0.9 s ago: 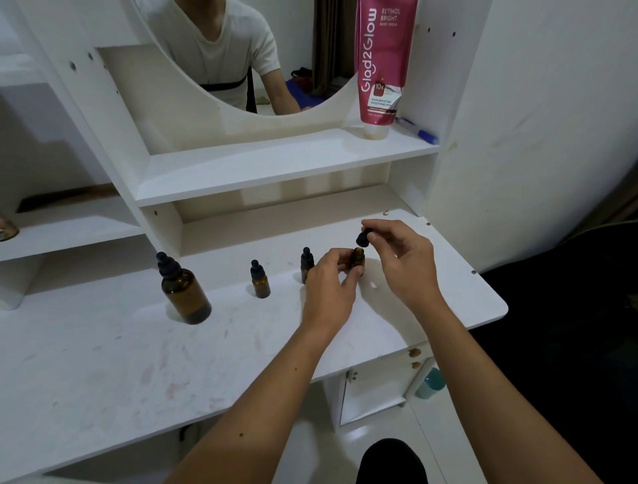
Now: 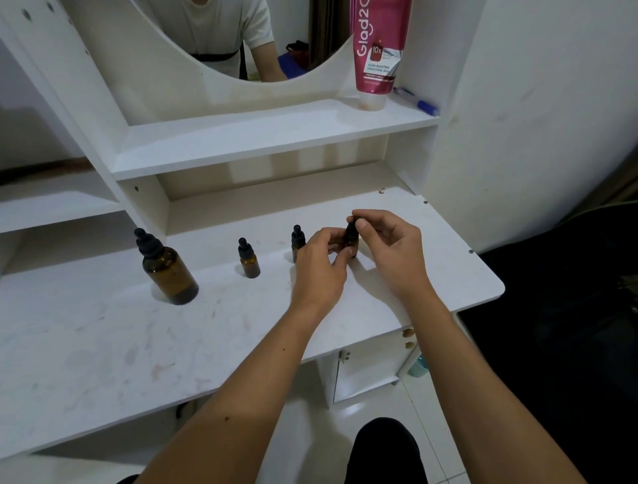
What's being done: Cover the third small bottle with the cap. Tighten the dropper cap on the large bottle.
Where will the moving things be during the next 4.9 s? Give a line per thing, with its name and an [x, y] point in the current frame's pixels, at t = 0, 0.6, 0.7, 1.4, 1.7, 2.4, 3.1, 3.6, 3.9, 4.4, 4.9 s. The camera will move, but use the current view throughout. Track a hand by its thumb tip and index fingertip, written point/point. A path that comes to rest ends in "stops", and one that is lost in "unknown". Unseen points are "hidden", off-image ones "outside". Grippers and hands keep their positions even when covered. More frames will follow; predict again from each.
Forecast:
left hand: [348, 246]/[347, 233] [351, 246]/[348, 233] [350, 246]/[349, 234] [348, 246]/[349, 234] [349, 246]/[349, 234] [346, 245]/[344, 233] [345, 245]/[345, 233] [346, 245]/[346, 233] [346, 253]/[339, 233] [242, 318]/[234, 295] [180, 300]/[145, 270]
right hand: [363, 224]/[357, 214] [362, 223]/[356, 213] [356, 228]/[356, 220] [357, 229]/[359, 218] [357, 225]/[355, 216] [360, 231]/[349, 216] [359, 233]/[348, 225] [358, 234]/[350, 223] [365, 233]/[361, 218] [278, 293]/[279, 273] [162, 259]/[162, 227]

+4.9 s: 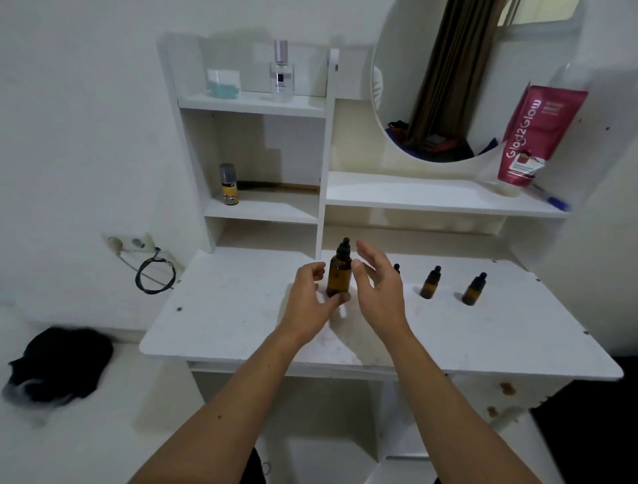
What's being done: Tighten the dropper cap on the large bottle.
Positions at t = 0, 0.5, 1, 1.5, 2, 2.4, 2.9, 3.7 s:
right hand: [355, 262]/[358, 241] [346, 253]/[352, 243] [342, 256]/[351, 246] [344, 256]/[348, 244] [342, 253]/[349, 244] [348, 250]/[349, 242] [347, 251]/[349, 239] [344, 254]/[344, 246]

